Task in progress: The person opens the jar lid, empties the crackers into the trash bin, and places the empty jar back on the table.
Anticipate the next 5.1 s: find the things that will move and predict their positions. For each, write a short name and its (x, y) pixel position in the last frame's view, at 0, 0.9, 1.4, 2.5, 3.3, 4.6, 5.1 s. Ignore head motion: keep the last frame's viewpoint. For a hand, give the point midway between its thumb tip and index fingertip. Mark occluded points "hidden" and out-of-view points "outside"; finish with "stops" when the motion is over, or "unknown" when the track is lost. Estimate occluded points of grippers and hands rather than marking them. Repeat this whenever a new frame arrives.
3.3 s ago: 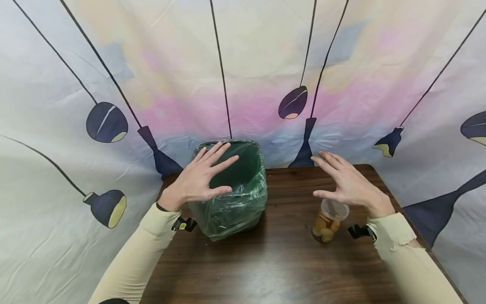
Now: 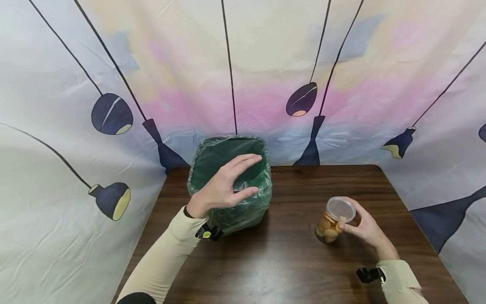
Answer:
clear plastic cracker jar: (333, 222) (334, 223) (333, 223) (331, 220) (329, 217) (325, 215) (325, 215)
round translucent jar lid: (341, 209) (341, 210) (341, 210) (338, 207) (334, 203) stops
left hand: (254, 174) (276, 185) (290, 200) (310, 218) (308, 212) (317, 206) (321, 204)
right hand: (335, 213) (335, 214) (336, 215) (333, 212) (328, 208) stops

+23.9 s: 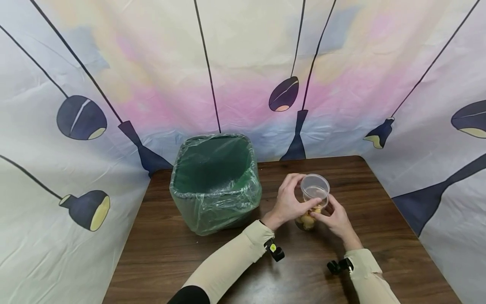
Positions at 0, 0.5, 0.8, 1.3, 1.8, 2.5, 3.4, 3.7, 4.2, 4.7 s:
round translucent jar lid: (315, 187) (313, 186) (313, 187) (315, 191) (314, 191) (311, 192) (308, 191) (307, 193) (304, 193) (302, 195)
left hand: (309, 189) (308, 189) (307, 190) (308, 194) (308, 194) (305, 195) (302, 195) (300, 196) (298, 196) (296, 198)

